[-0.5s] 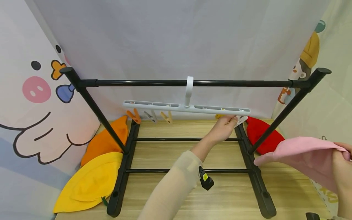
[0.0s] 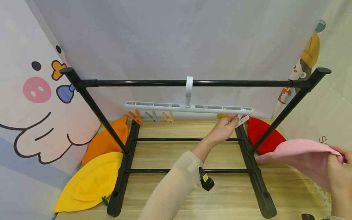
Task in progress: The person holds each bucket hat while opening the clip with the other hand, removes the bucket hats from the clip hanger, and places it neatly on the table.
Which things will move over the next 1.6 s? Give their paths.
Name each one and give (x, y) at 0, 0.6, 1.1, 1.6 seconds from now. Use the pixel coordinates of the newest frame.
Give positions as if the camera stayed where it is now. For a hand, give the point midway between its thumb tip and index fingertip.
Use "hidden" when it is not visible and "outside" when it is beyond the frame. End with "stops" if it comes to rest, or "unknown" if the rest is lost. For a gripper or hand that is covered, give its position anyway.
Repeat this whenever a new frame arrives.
pink bucket hat: (305, 158) (305, 168) (305, 179) hidden
left hand: (235, 114) (234, 120) (229, 127) unknown
right hand: (320, 145) (318, 161) (318, 177) unknown

